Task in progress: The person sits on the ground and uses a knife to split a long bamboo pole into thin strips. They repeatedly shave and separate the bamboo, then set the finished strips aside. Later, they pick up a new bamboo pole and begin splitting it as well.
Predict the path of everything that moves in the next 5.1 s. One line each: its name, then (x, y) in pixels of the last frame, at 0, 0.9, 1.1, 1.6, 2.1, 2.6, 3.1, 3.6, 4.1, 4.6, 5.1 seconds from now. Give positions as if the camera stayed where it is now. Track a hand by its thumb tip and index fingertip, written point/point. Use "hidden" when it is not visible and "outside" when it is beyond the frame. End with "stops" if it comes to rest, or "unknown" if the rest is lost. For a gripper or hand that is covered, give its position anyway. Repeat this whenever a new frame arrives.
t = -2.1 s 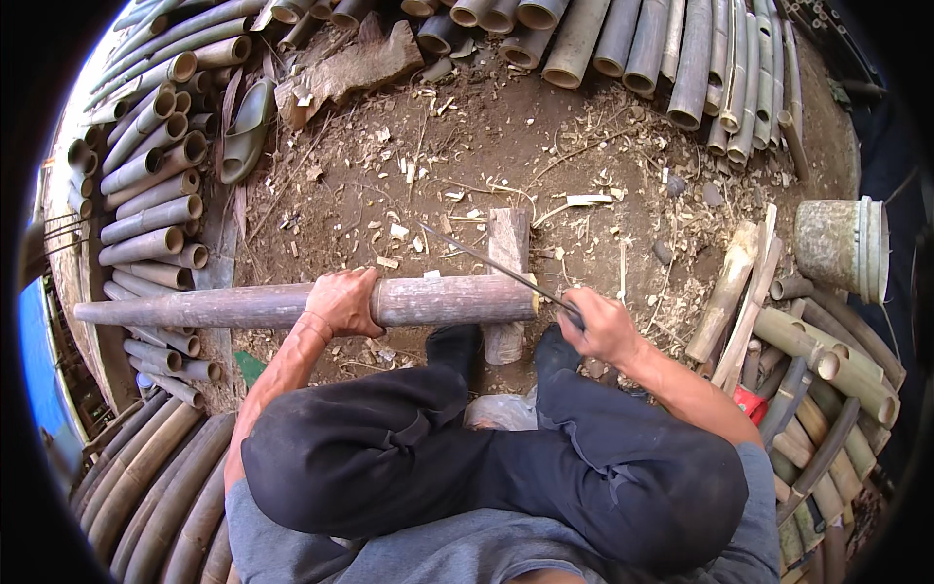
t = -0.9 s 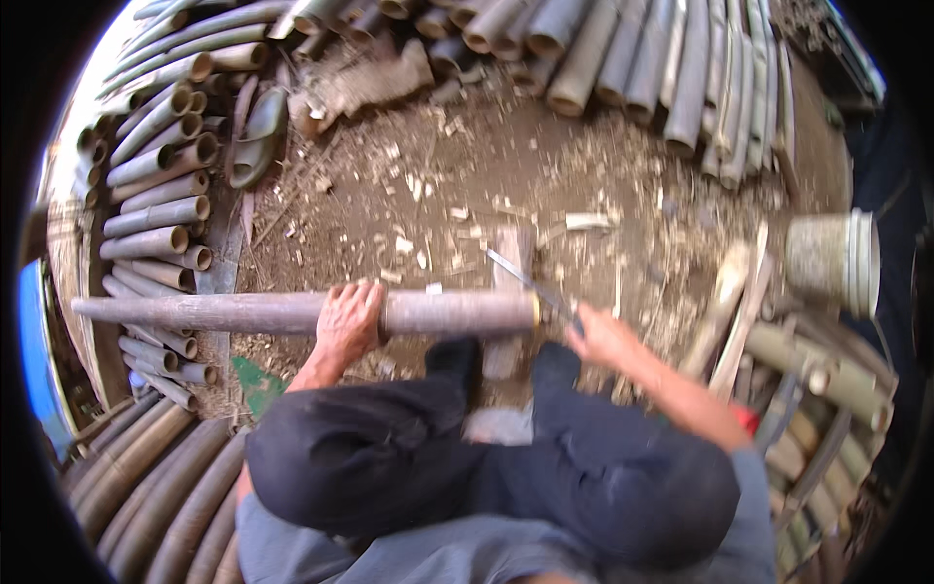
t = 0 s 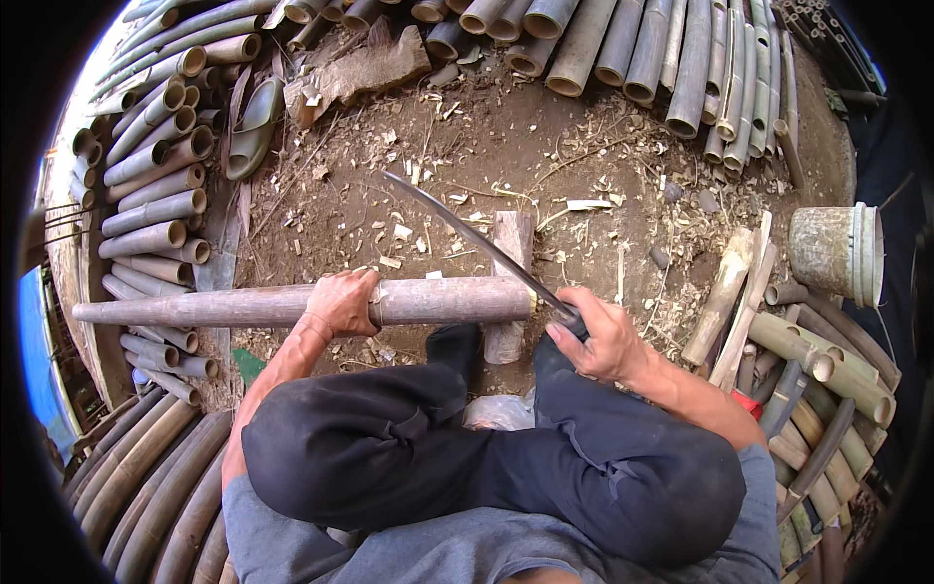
long brown bamboo pole: (321, 304) (317, 296) (315, 315) (315, 315) (310, 316) (309, 311) (301, 311) (315, 310) (312, 317) (317, 318) (310, 325)
long knife with wooden handle: (490, 248) (535, 275) (532, 287) (539, 287) (493, 265) (525, 291) (475, 248) (536, 278) (517, 262) (498, 250) (545, 287)
left hand: (373, 325)/(369, 289) (371, 302)/(372, 271) (375, 338)/(374, 286) (373, 332)/(371, 287) (364, 319)/(364, 290) (367, 309)/(363, 280) (360, 333)/(354, 283) (375, 330)/(367, 282) (370, 325)/(366, 286) stops
right hand: (552, 326)/(563, 298) (577, 315)/(591, 306) (570, 337)/(583, 320) (571, 337)/(586, 323) (550, 328)/(566, 313) (561, 324)/(573, 307) (548, 339)/(556, 304) (575, 318)/(592, 308) (560, 314)/(575, 299) (555, 331)/(567, 306) (585, 330)/(597, 320)

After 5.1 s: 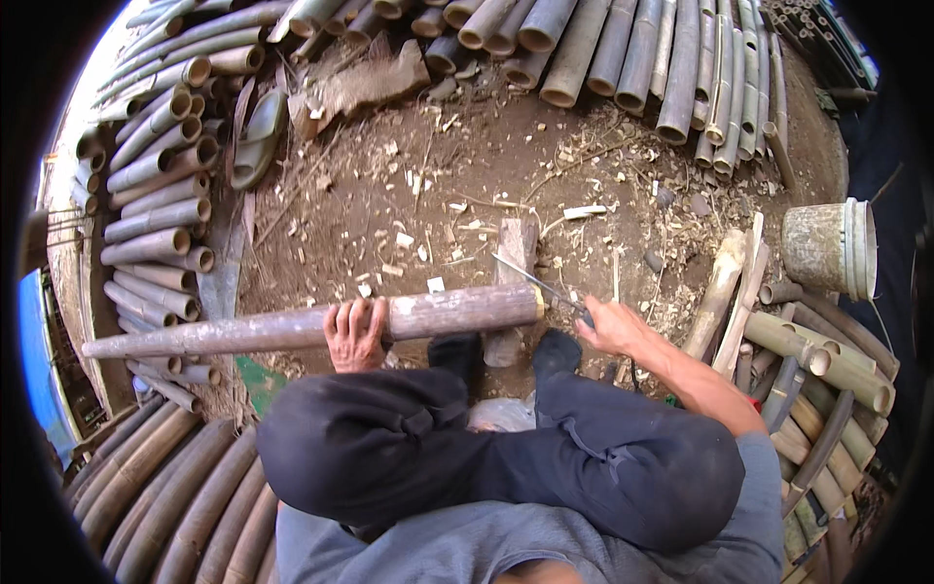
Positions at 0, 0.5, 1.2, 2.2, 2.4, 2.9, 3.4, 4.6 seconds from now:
long brown bamboo pole: (324, 326) (326, 291) (567, 276) (574, 283) (572, 285) (572, 281) (571, 281) (558, 287)
long knife with wooden handle: (543, 286) (592, 279) (736, 253) (738, 273) (693, 267) (722, 271) (694, 262) (760, 294)
left hand: (377, 327)/(379, 300) (284, 325)/(271, 267) (555, 310)/(535, 262) (540, 313)/(538, 269) (539, 314)/(535, 267) (537, 308)/(530, 264) (535, 312)/(530, 267) (518, 315)/(515, 275)
right hand: (582, 324)/(592, 315) (608, 349)/(625, 324) (730, 298)/(741, 289) (734, 288)/(724, 290) (692, 301)/(687, 307) (710, 291)/(706, 295) (691, 295)/(687, 299) (746, 295)/(736, 298)

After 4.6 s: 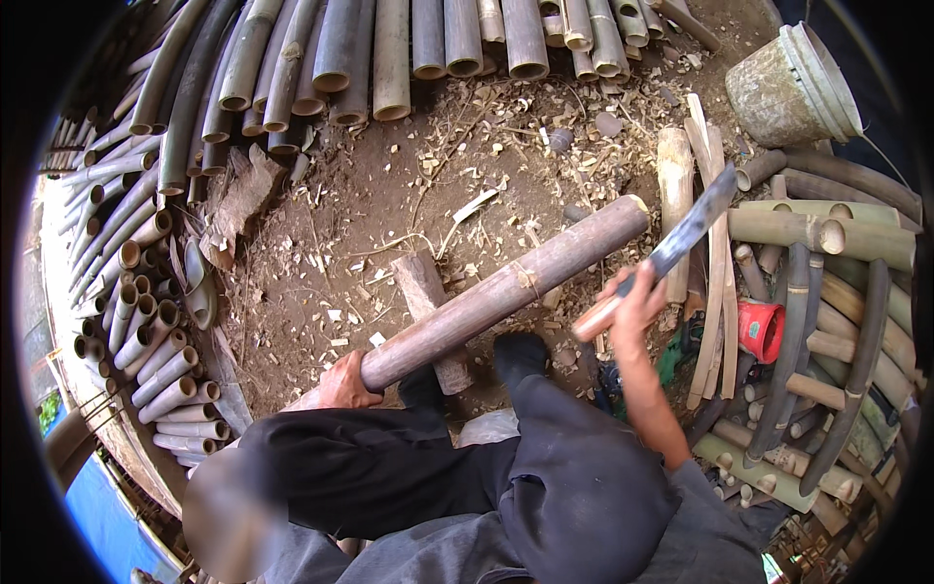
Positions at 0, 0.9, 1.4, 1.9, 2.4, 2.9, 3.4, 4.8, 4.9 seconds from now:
long brown bamboo pole: (414, 347) (409, 349) (411, 360) (413, 355) (429, 342) (424, 352) (433, 346) (446, 339) (440, 338)
long knife with wooden handle: (671, 245) (619, 239) (523, 281) (613, 243) (548, 247) (545, 271) (548, 282) (631, 227) (591, 227)
left hand: (379, 395)/(365, 359) (369, 399)/(355, 363) (375, 407)/(359, 376) (381, 405)/(363, 365) (391, 398)/(371, 352) (393, 399)/(375, 352) (392, 400)/(378, 350) (401, 395)/(390, 342) (396, 399)/(387, 349)
right hand: (648, 258)/(634, 267) (598, 274)/(594, 276) (539, 328)/(544, 332) (610, 291)/(615, 288) (570, 287)/(595, 299) (579, 300)/(606, 308) (582, 321)/(610, 316) (633, 265)/(639, 286) (609, 272)/(622, 289)

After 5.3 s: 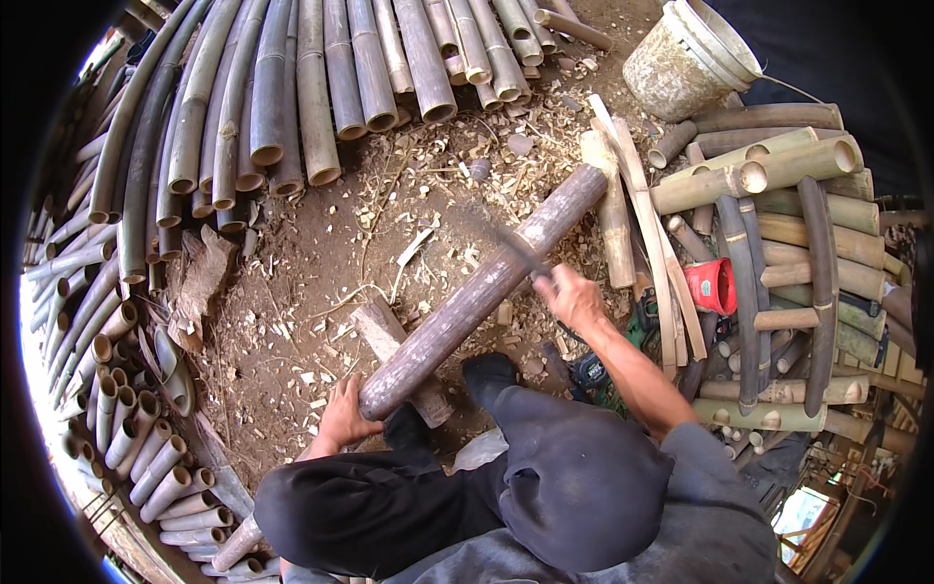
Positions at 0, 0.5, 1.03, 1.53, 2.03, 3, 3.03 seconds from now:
long knife with wooden handle: (520, 250) (484, 295) (486, 278) (496, 273) (500, 258) (551, 213) (525, 228)
right hand: (544, 273)/(561, 279) (529, 301)/(549, 302) (535, 288)/(552, 289) (541, 281)/(561, 289) (540, 273)/(556, 281) (561, 243)/(572, 262) (552, 260)/(565, 268)

